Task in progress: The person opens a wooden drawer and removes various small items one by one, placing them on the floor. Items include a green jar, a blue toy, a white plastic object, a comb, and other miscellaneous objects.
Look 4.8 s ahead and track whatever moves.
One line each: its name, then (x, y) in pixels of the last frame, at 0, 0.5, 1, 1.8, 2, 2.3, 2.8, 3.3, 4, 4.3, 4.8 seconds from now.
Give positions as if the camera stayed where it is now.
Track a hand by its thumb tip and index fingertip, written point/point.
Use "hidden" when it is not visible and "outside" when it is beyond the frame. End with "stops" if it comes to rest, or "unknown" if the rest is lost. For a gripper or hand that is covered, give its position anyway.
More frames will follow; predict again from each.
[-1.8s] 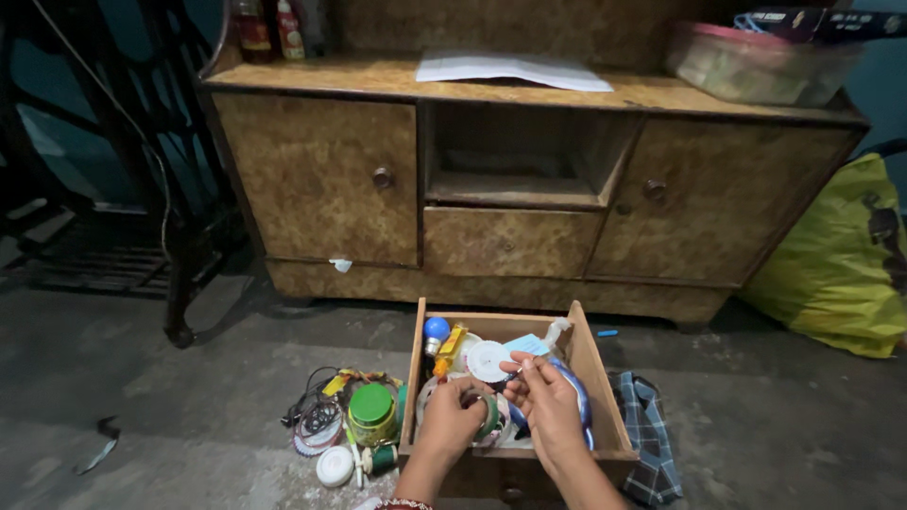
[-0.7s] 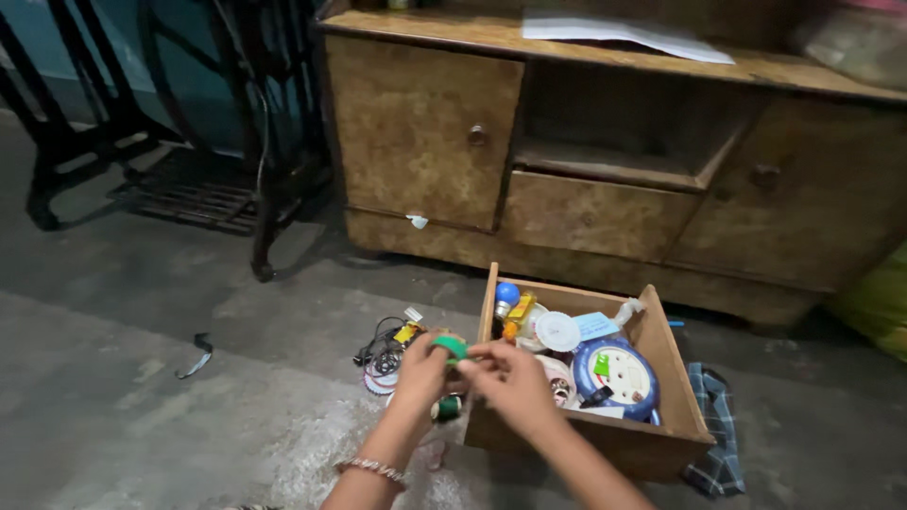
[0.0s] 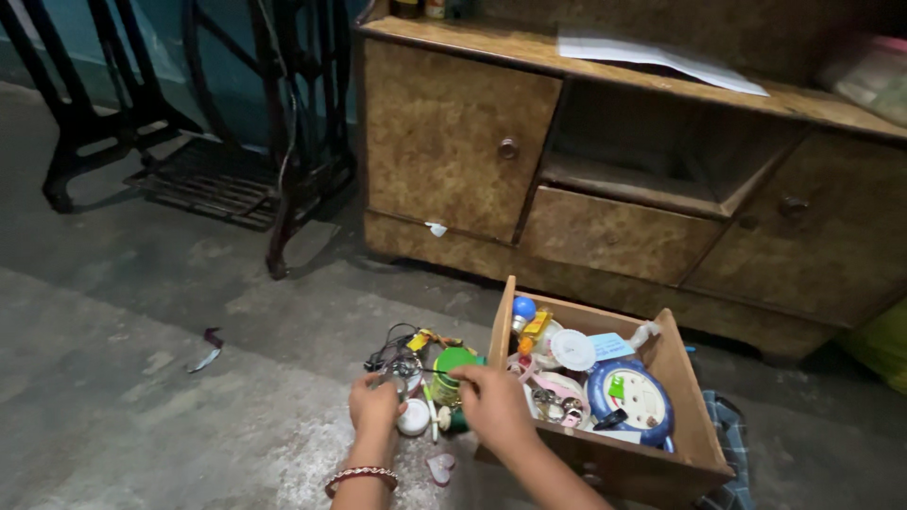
white round pin wheel: (572, 350) (572, 350) (572, 350) (576, 350) (580, 345) (593, 342) (533, 346) (522, 339) (541, 348) stops
left hand: (390, 387)/(380, 374) (418, 374)/(392, 355) (502, 388)/(498, 345) (546, 352)/(543, 340) (543, 349)/(544, 334) (543, 350)/(538, 334) (548, 338)/(531, 327) (529, 332)/(518, 328) (549, 339)/(540, 325) stops
right hand: (466, 383)/(456, 373) (467, 388)/(461, 372) (537, 397)/(532, 382) (590, 371)/(597, 341) (603, 357)/(605, 349) (615, 351)/(606, 351) (566, 385)/(554, 372) (547, 406)/(552, 393) (572, 396)/(562, 381) (576, 405)/(567, 391) (592, 375)/(588, 361)

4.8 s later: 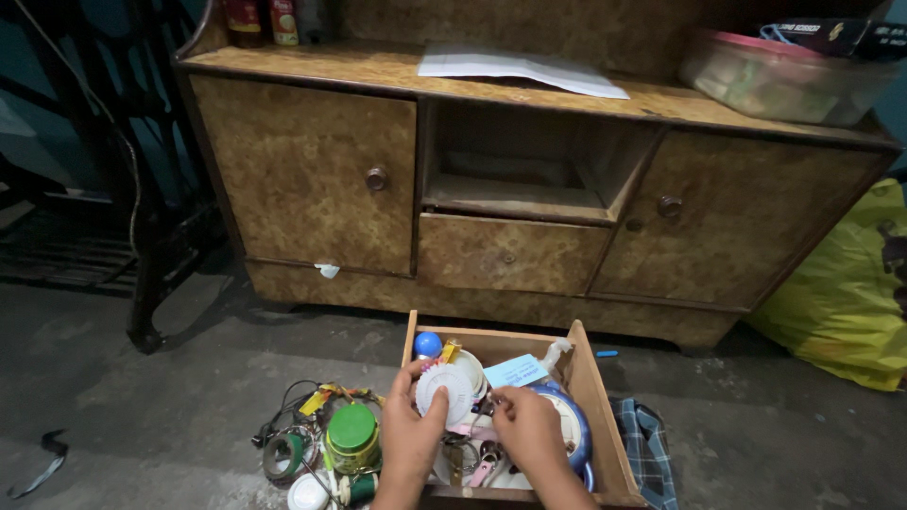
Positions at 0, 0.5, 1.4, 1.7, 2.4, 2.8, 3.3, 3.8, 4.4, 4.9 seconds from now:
left hand: (445, 389)/(430, 361) (450, 388)/(437, 372) (460, 394)/(444, 373) (461, 397)/(459, 385) (460, 397)/(461, 384) (440, 395)/(453, 382) (442, 396)/(454, 380) stops
right hand: (496, 412)/(491, 396) (530, 423)/(515, 412) (520, 385)/(517, 374) (517, 385)/(517, 376) (507, 397)/(507, 386) (508, 401)/(504, 386) (506, 409)/(495, 387) (501, 415)/(491, 394) (497, 405)/(496, 394) (496, 409)/(494, 398)

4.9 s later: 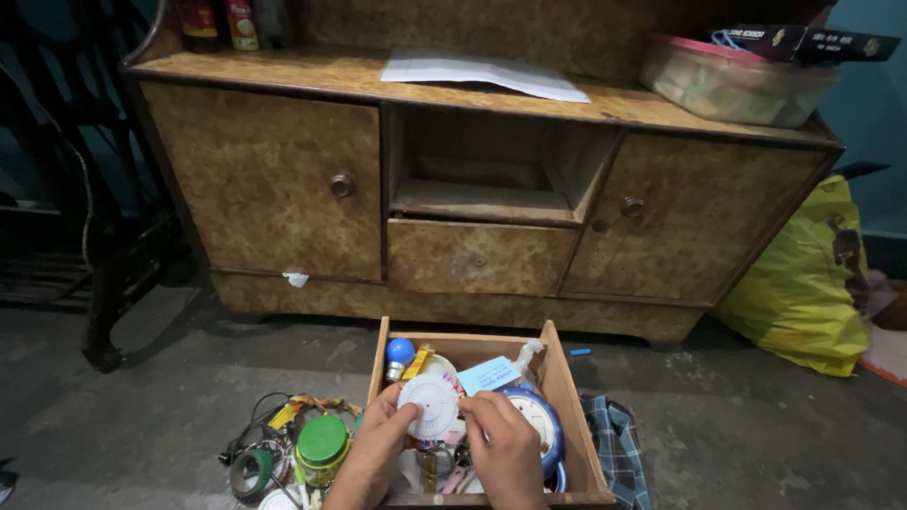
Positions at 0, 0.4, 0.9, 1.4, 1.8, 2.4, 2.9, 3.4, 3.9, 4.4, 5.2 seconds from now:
left hand: (419, 403)/(429, 390) (420, 405)/(429, 389) (428, 407)/(435, 390) (436, 411)/(442, 393) (438, 411)/(442, 393) (438, 412)/(445, 396) (437, 413)/(441, 397) (433, 413)/(438, 394) (433, 415)/(436, 394) (431, 417)/(437, 397) (365, 423)/(370, 395)
right hand: (466, 415)/(464, 403) (467, 416)/(464, 406) (472, 406)/(475, 396) (471, 404)/(482, 381) (469, 403)/(477, 381) (477, 400)/(476, 396) (474, 400)/(473, 401) (472, 403)/(468, 398) (472, 405)/(466, 394) (466, 407)/(462, 396) (456, 402)/(455, 393)

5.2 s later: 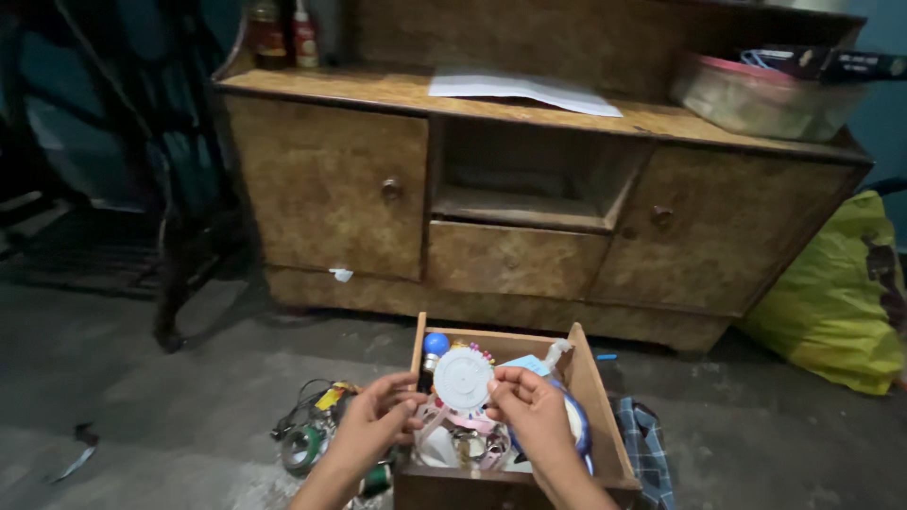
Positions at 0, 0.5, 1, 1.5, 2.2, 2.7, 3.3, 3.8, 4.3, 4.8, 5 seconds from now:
white round pin wheel: (463, 380) (367, 426) (316, 443) (302, 435) (284, 462) stops
small silver nail clipper: hidden hidden hidden hidden hidden hidden hidden (461, 385) (438, 376) (460, 378) (459, 377)
pink-handled small tool: (491, 460) (491, 460) (491, 460) (491, 460) (491, 460) (491, 460) (491, 460) (497, 444) (504, 428) hidden hidden
left hand: (411, 403)/(413, 380) (345, 429)/(345, 411) (294, 450)/(280, 432) (334, 437)/(315, 413) (432, 446)/(438, 419) (471, 462)/(465, 450) (467, 408)/(462, 412) (455, 392)/(450, 388) (440, 383)/(436, 377) (456, 388)/(457, 388) (457, 391)/(456, 392)
right hand: (494, 388)/(493, 381) (405, 429)/(400, 417) (373, 440)/(374, 427) (390, 436)/(390, 421) (525, 417)/(527, 417) (524, 406)/(523, 399) (504, 440)/(496, 431) (494, 465)/(499, 453) (511, 403)/(510, 402) (469, 466)/(474, 438) (466, 442)/(470, 424)

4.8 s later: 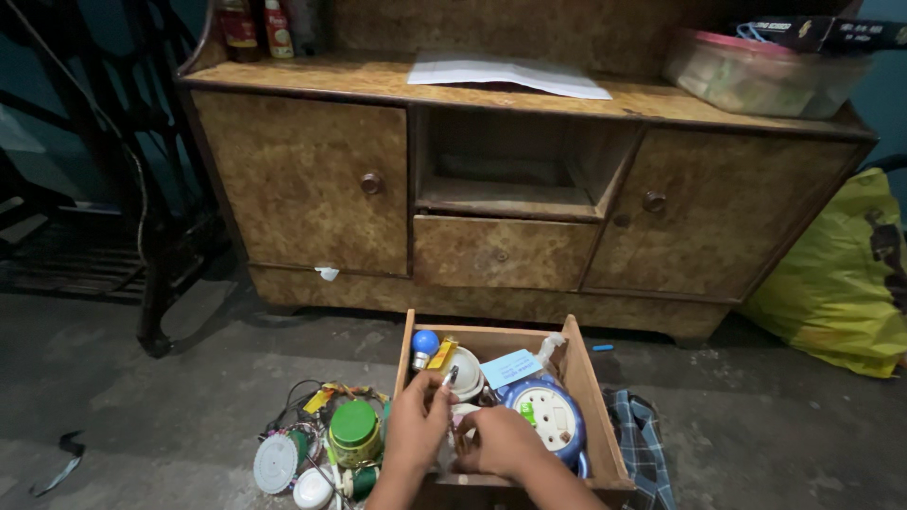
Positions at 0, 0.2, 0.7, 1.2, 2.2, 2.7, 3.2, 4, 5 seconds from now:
small silver nail clipper: (451, 377) (450, 376) (444, 375) (453, 399) (301, 411) hidden hidden hidden hidden
small wooden-handled brush: hidden hidden hidden hidden hidden (480, 444) (466, 452) (321, 436) hidden
brass-colored metal clipper: hidden (462, 428) (500, 399) (474, 394) hidden hidden hidden hidden hidden
left hand: (446, 388)/(448, 387) (447, 391)/(447, 391) (436, 379)/(442, 384) (468, 416)/(470, 403) (298, 424)/(304, 421) (317, 435)/(301, 419) (407, 453)/(408, 425) (318, 424)/(320, 420) (385, 440)/(384, 428)
right hand: (461, 467)/(466, 437) (458, 442)/(463, 422) (487, 404)/(486, 407) (481, 390)/(478, 401) (362, 422)/(357, 413) (495, 454)/(494, 433) (481, 429)/(478, 422) (353, 442)/(352, 424) (516, 411)/(516, 398)

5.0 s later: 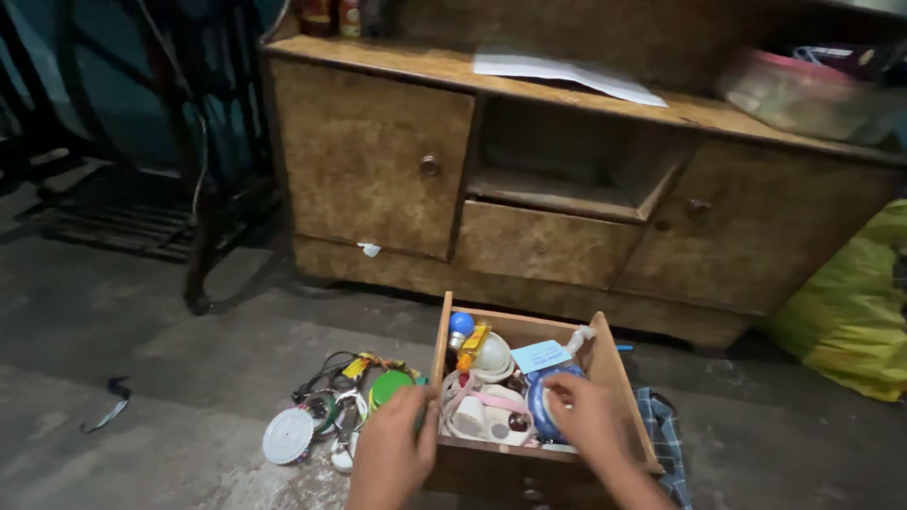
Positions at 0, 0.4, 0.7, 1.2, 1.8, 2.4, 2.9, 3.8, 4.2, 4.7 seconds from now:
blue and white extension cord reel: (563, 405) (563, 405) (563, 405) (563, 405) (563, 405) (567, 404) (561, 401) (565, 375) (526, 344) (379, 350)
small bright green piece: (557, 403) (557, 403) (561, 401) (594, 383) hidden hidden hidden hidden hidden hidden
left hand: (435, 408)/(434, 397) (523, 396)/(519, 384) (525, 395)/(517, 387) (524, 410)/(518, 400) (529, 411)/(514, 406) (517, 420)/(509, 411) (531, 417)/(515, 404) (537, 403)/(500, 361) (498, 377)/(470, 323) (361, 376)/(348, 357)
right hand: (550, 396)/(549, 385) (559, 409)/(561, 383) (563, 413)/(565, 385) (588, 385)/(593, 369) (638, 383)/(643, 361) (556, 415)/(590, 367) (554, 414)/(588, 361) (572, 369)/(583, 337) (549, 362)/(558, 315) (399, 357)/(420, 313)

